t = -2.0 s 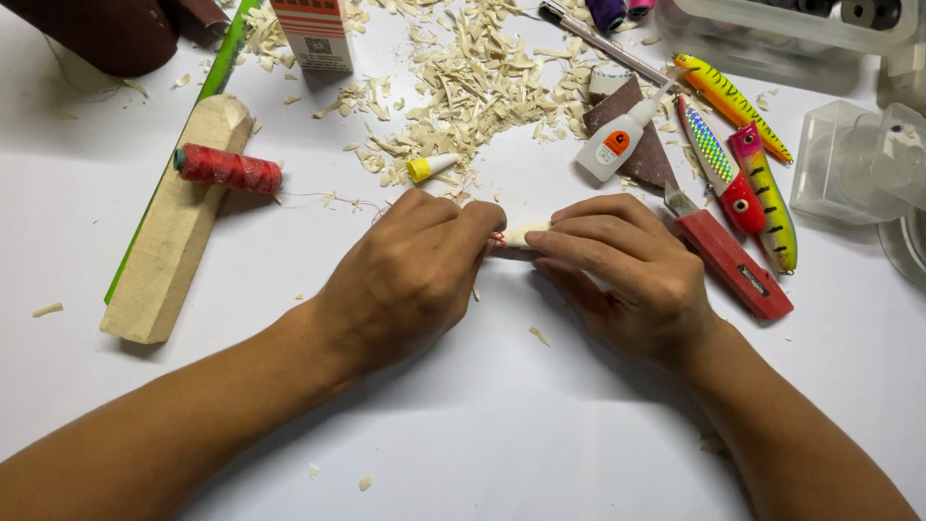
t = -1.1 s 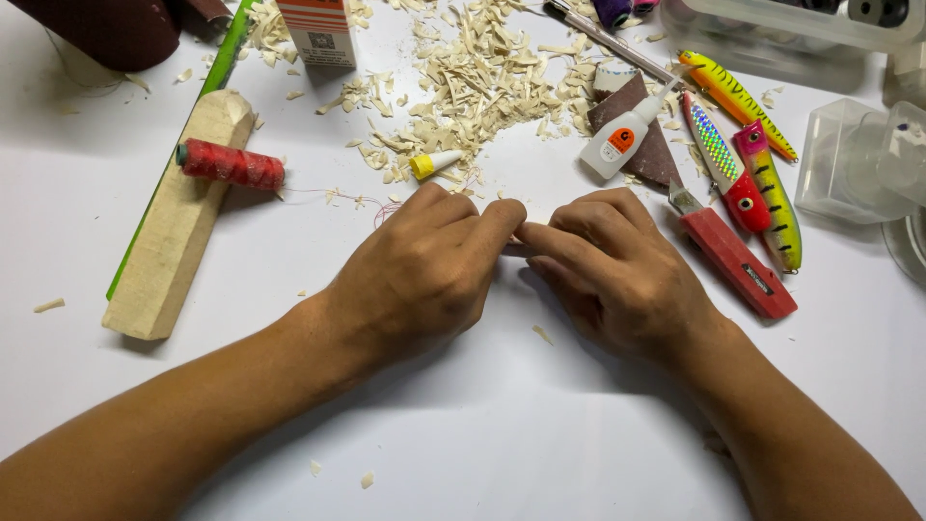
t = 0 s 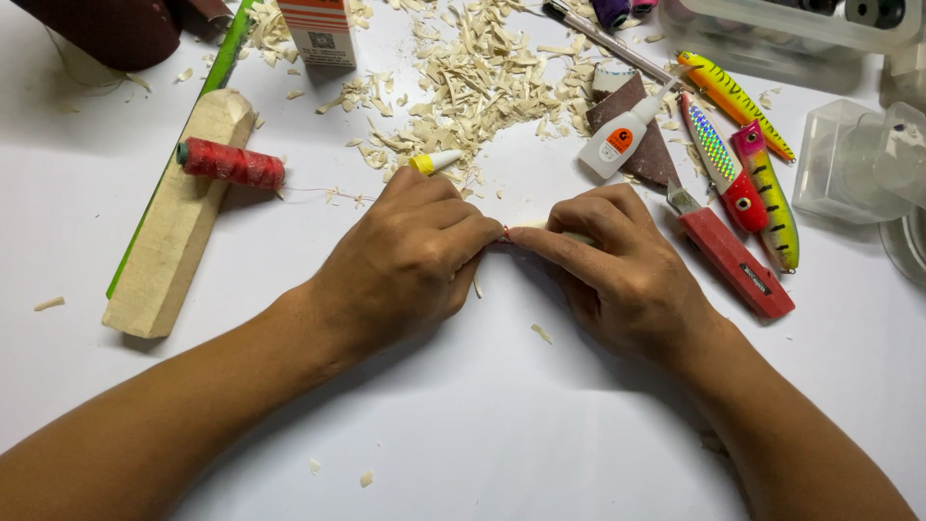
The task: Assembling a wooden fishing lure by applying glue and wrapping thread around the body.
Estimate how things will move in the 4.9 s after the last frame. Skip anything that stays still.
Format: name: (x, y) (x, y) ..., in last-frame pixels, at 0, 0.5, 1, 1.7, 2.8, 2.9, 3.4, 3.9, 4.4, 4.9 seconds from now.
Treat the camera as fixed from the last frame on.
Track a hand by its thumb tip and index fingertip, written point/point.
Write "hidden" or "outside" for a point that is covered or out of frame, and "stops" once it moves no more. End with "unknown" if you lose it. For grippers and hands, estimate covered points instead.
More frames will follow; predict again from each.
unpainted wooden lure body: (541, 229) (537, 228) (546, 225) (565, 232) (559, 227) stops
small white glue bottle: (618, 140) (618, 140) (618, 140) (614, 130) (590, 265) (589, 265) (577, 266) (593, 248) (600, 238) (595, 245)
left hand: (482, 230)/(494, 236) (501, 223)/(478, 253) (508, 234)/(495, 241) (509, 236)/(489, 245) (510, 234)/(494, 243) (510, 234)/(494, 243) (507, 235)/(489, 241) (510, 239)/(519, 208) (513, 230)/(520, 200) (505, 222)/(519, 219)
right hand: (546, 248)/(515, 228) (544, 246)/(512, 231) (547, 244)/(520, 223) (597, 141)/(639, 126) (565, 258)/(576, 248) (563, 261)/(575, 245) (561, 270)/(562, 250) (573, 249)/(584, 228) (586, 241)/(591, 220) (579, 252)/(587, 227)

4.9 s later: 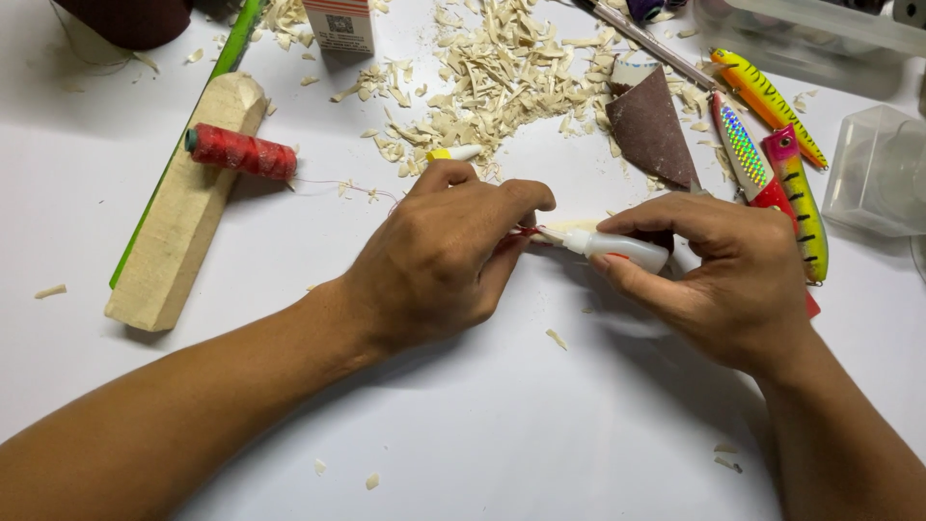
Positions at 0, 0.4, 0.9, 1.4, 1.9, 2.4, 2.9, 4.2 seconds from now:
unpainted wooden lure body: (579, 227) (583, 230) (583, 233) (579, 230) (577, 233) (585, 236) (588, 238) (566, 246)
small white glue bottle: (621, 250) (621, 268) (615, 273) (618, 261) (643, 232) (610, 180) (556, 213) (580, 208)
left hand: (527, 223)/(543, 220) (519, 228)/(539, 223) (517, 228)/(538, 224) (523, 227)/(534, 227) (511, 224)/(531, 232) (513, 222)/(526, 235) (497, 230)/(518, 234) (537, 240)/(522, 229)
right hand: (601, 256)/(611, 231) (595, 268)/(598, 245) (592, 264)/(586, 252) (601, 257)/(601, 237) (623, 242)/(638, 199) (596, 200)/(627, 161) (558, 221)/(568, 205) (570, 214)/(606, 190)

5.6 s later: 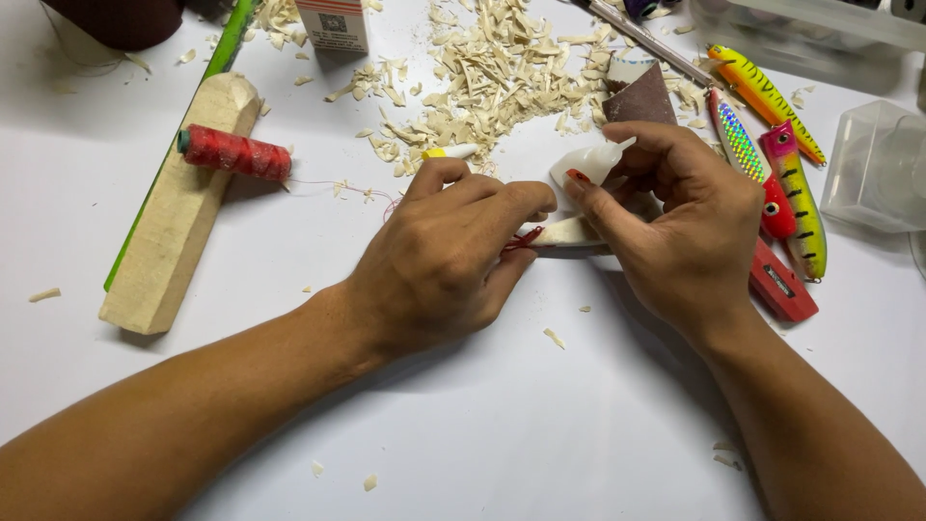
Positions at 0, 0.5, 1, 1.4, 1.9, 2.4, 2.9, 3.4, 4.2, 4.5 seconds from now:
unpainted wooden lure body: (574, 233) (579, 230) (583, 238) (574, 245) (589, 242) (598, 243) (578, 245) (576, 243) (571, 233) (570, 238)
small white glue bottle: (587, 165) (596, 163) (616, 194) (600, 201) (667, 214) (660, 229) (629, 246) (628, 249) (617, 240) (614, 239)
left hand: (522, 233)/(545, 212) (535, 227)/(551, 213) (542, 244)/(552, 220) (520, 225)/(548, 218) (531, 231)/(545, 225) (530, 227)/(552, 232) (523, 229)/(546, 235) (523, 226)/(529, 234) (520, 235)/(519, 226) (515, 234)/(521, 222)
right hand: (574, 172)/(605, 134) (582, 168)/(601, 162) (599, 207)/(615, 199) (587, 211)/(596, 196) (659, 220)/(658, 202) (645, 236)/(648, 209) (612, 249)/(611, 224) (608, 254)/(609, 228) (607, 241)/(614, 218) (617, 237)/(608, 221)

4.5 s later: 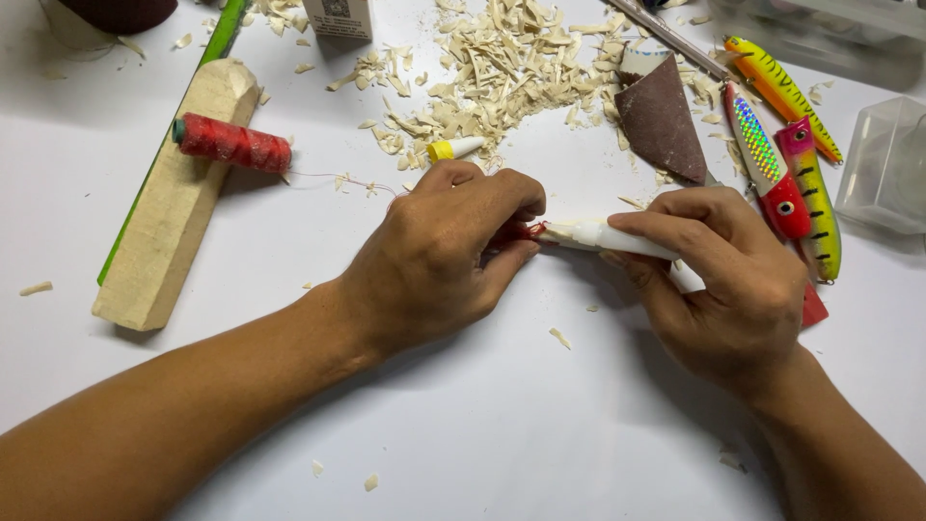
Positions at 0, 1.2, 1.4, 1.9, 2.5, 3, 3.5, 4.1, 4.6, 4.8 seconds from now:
unpainted wooden lure body: (582, 237) (593, 238) stops
small white glue bottle: (628, 239) (652, 226) (686, 204) (732, 159) (593, 156) (585, 155) stops
red-headed holographic lure: (765, 161) (765, 161) (765, 161) (765, 161) (765, 161) (765, 161) (757, 133) (753, 138) (742, 153) (742, 153)
right hand: (628, 236)/(621, 219) (634, 228)/(646, 207) (679, 215)/(692, 183) (703, 177)/(705, 142) (577, 163)/(573, 158) (746, 130)/(757, 93) (736, 153)/(759, 95) (735, 148)/(738, 99) (699, 61)/(687, 34) (694, 60)/(702, 61)

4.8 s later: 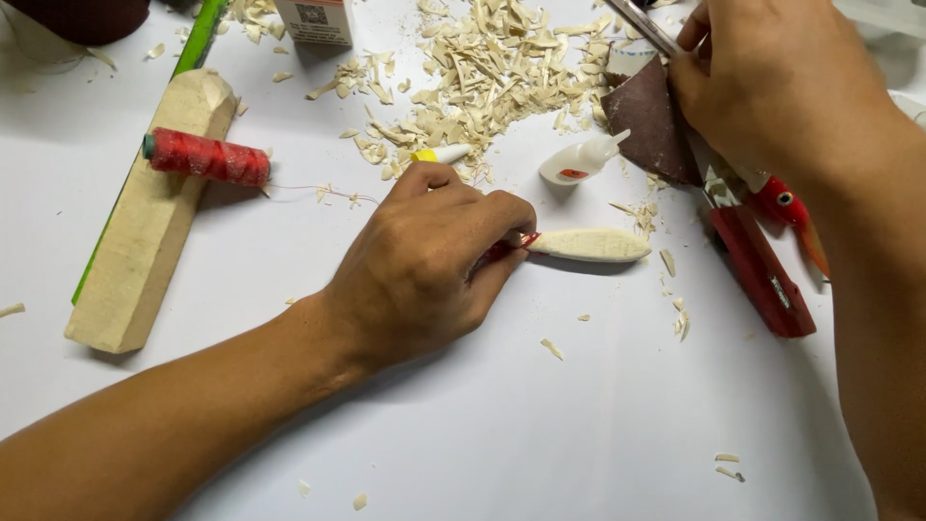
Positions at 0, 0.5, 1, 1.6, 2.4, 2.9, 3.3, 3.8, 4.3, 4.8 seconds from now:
unpainted wooden lure body: (590, 245) (587, 246) (585, 247) (563, 254) (564, 249) (588, 242) (585, 240) (565, 237) (563, 242) (584, 253)
clear pen with black end: (654, 32) (775, 74) (753, 257) (636, 208) (634, 200) (704, 125) (621, 162) (628, 178) stops
left hand: (513, 233)/(517, 241) (517, 230)/(515, 240) (518, 234)/(522, 242) (519, 241)/(519, 237) (522, 238)/(522, 236) (513, 235)/(517, 239) (511, 241)/(519, 227) (514, 244)/(522, 223) (514, 250)/(518, 212) (521, 236)/(514, 214)
right hand: (688, 60)/(696, 60) (785, 100)/(789, 7) (799, 262)/(700, 258) (597, 218)/(585, 240) (598, 208)/(573, 224) (670, 148)/(729, 212) (619, 184)/(652, 181) (543, 259)/(552, 203) (546, 244)/(546, 219) (545, 268)/(573, 189)

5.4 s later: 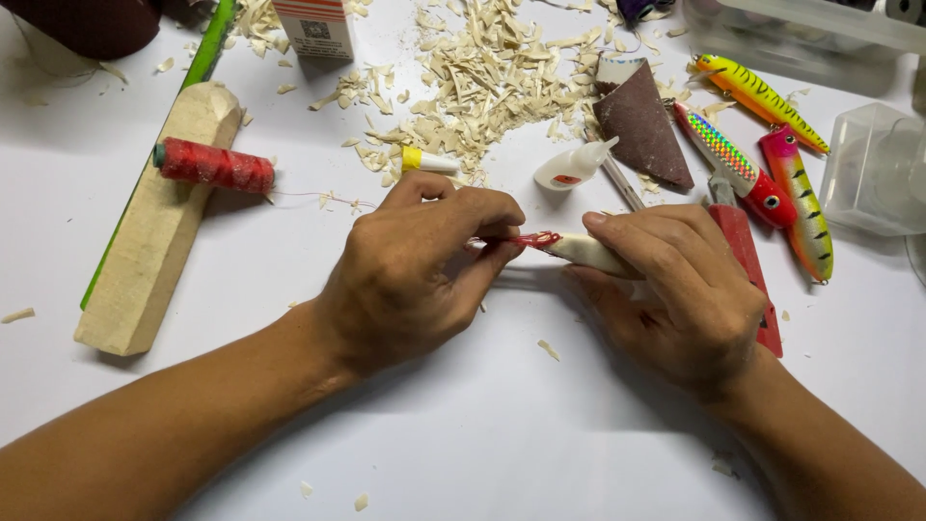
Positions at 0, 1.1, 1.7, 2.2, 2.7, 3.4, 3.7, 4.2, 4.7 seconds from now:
unpainted wooden lure body: (596, 255) (736, 219) (690, 256) (646, 277) (578, 280) (542, 269) (548, 261) (565, 270) (552, 279)
bunch of red thread strands: (530, 240) (618, 203) (589, 252) (551, 274) (512, 265) (503, 274) (515, 234) (513, 270) (501, 264)
left hand: (517, 230)/(513, 233) (527, 241)/(518, 242) (536, 362)/(547, 367) (547, 304)/(522, 307) (526, 263)/(461, 281) (515, 260)/(464, 275) (506, 274)/(501, 269) (500, 271)/(522, 262) (503, 258)/(517, 240)
right hand: (566, 266)/(596, 223) (729, 228)/(770, 198) (720, 262)/(746, 196) (652, 285)/(670, 227) (568, 292)/(571, 260) (554, 292)/(547, 252) (547, 289)/(546, 246) (549, 294)/(566, 225) (546, 295)/(541, 246)

